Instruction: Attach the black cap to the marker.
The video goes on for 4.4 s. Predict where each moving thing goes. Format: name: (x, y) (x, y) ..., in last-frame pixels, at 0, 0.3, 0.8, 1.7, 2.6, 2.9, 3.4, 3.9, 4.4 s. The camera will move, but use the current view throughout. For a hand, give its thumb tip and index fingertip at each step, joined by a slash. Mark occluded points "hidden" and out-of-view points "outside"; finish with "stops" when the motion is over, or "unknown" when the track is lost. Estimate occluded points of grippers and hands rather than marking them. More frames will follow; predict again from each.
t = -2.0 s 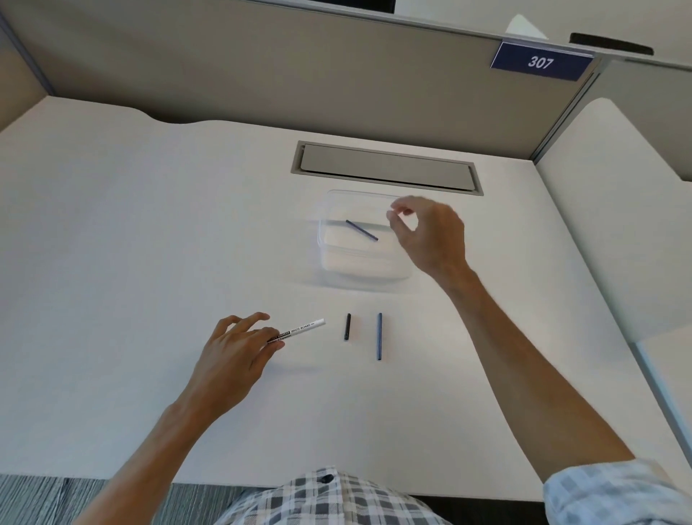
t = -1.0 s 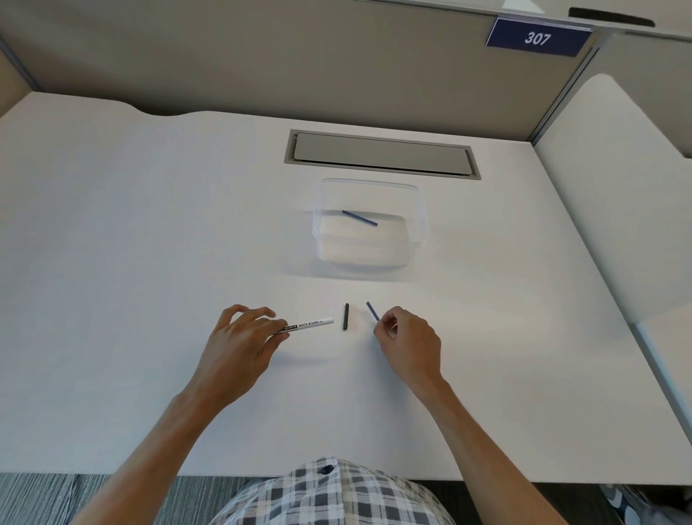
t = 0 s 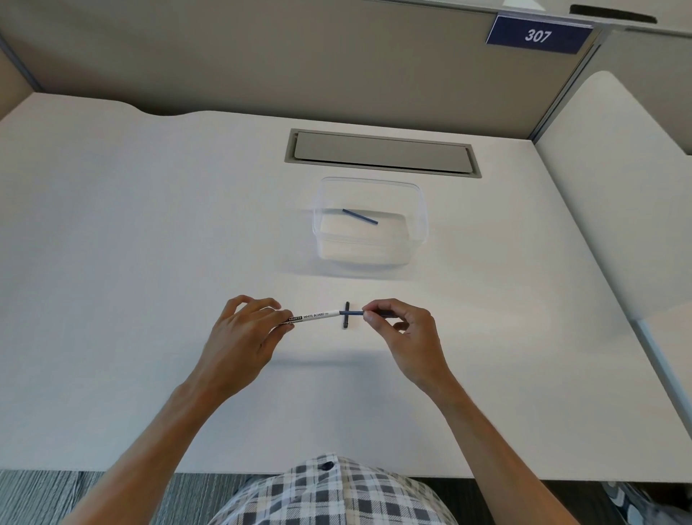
black end cap: (346, 316) (346, 316) (346, 316) (346, 316) (342, 310) (347, 298) (353, 293) (352, 303) (355, 301)
left hand: (287, 320)/(288, 319) (292, 321)/(292, 321) (299, 322)/(300, 322) (295, 326)/(296, 332) (294, 320)/(297, 333) (291, 320)/(290, 336) (290, 316)/(295, 320) (291, 316)/(294, 314) (292, 315)/(296, 313)
right hand: (368, 313)/(364, 313) (377, 308)/(362, 300) (362, 310)/(365, 309) (361, 313)/(356, 307) (346, 313)/(347, 318) (352, 303)/(349, 309) (362, 301)/(360, 298) (363, 304)/(357, 301) (368, 301)/(359, 298)

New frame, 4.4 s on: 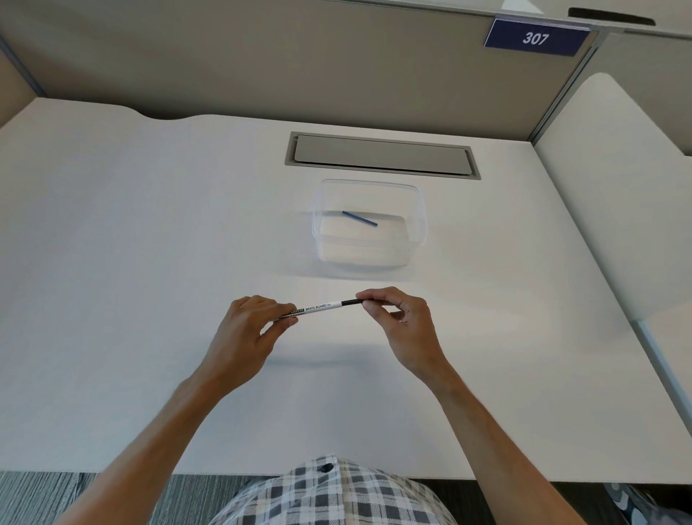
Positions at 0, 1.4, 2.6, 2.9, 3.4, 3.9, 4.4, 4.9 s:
right hand: (367, 303)/(358, 299) (353, 291)/(352, 329) (365, 303)/(360, 317) (363, 314)/(359, 320) (364, 292)/(355, 324) (358, 316)/(353, 320) (359, 308)/(369, 331) (356, 305)/(373, 339)

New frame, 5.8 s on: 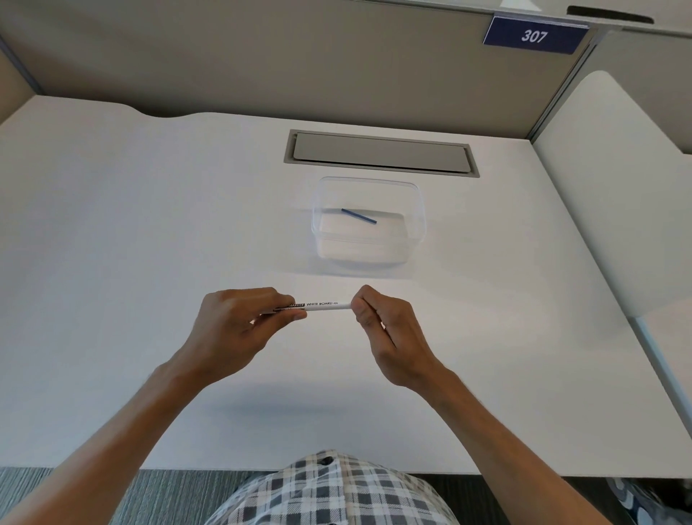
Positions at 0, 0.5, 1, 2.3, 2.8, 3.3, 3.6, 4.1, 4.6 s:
white whiteboard marker: (302, 306) (298, 303) (300, 302) (296, 297) (304, 297) (302, 293) (302, 297) (300, 300) (321, 288)
black end cap: hidden (349, 301) hidden hidden hidden (355, 288) (357, 283) (362, 274) (366, 266)
left hand: (298, 307)/(293, 311) (296, 307)/(293, 310) (297, 303)/(289, 308) (292, 299)/(283, 300) (299, 292)/(287, 295) (297, 294)/(287, 297) (298, 300)/(294, 304) (295, 299)/(280, 299) (307, 300)/(315, 294)
right hand: (357, 300)/(366, 322) (356, 298)/(355, 311) (353, 294)/(367, 321) (351, 289)/(355, 313) (359, 290)/(366, 320) (369, 280)/(361, 291) (359, 289)/(360, 301) (354, 291)/(363, 322) (356, 274)/(353, 272)

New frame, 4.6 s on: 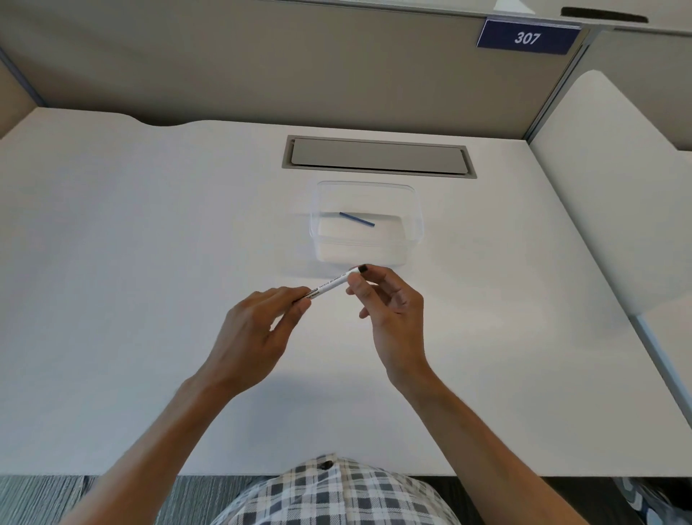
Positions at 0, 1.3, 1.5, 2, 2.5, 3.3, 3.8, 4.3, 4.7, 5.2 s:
white whiteboard marker: (318, 291) (384, 305) (387, 304) (389, 286) (388, 286) (387, 285) (365, 309) (373, 311) (366, 323) (353, 327)
black end cap: (362, 268) (401, 272) hidden hidden hidden (389, 272) (388, 286) (400, 323) (386, 339) (370, 356)
left hand: (304, 304)/(313, 298) (305, 330)/(291, 311) (299, 333)/(280, 309) stops
right hand: (352, 277)/(349, 275) (394, 262)/(403, 294) (393, 265)/(402, 294) (390, 263)/(393, 293) (387, 265)/(392, 293) (373, 275)/(385, 301) (382, 284)/(371, 302) (375, 312)/(374, 310) (368, 328)/(371, 328) (358, 335)/(364, 344)

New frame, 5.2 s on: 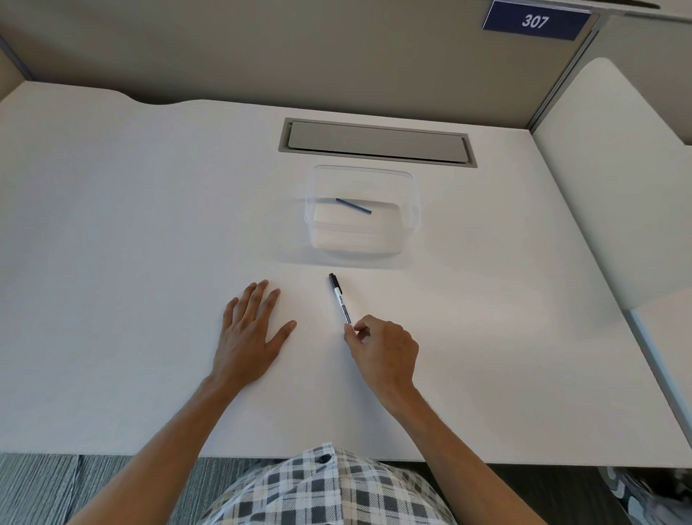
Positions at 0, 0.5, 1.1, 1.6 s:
black end cap: (362, 343) (346, 360) stops
right hand: (350, 322)/(356, 331) (333, 315)/(347, 325) (344, 303)/(355, 315) (345, 303)/(357, 316)

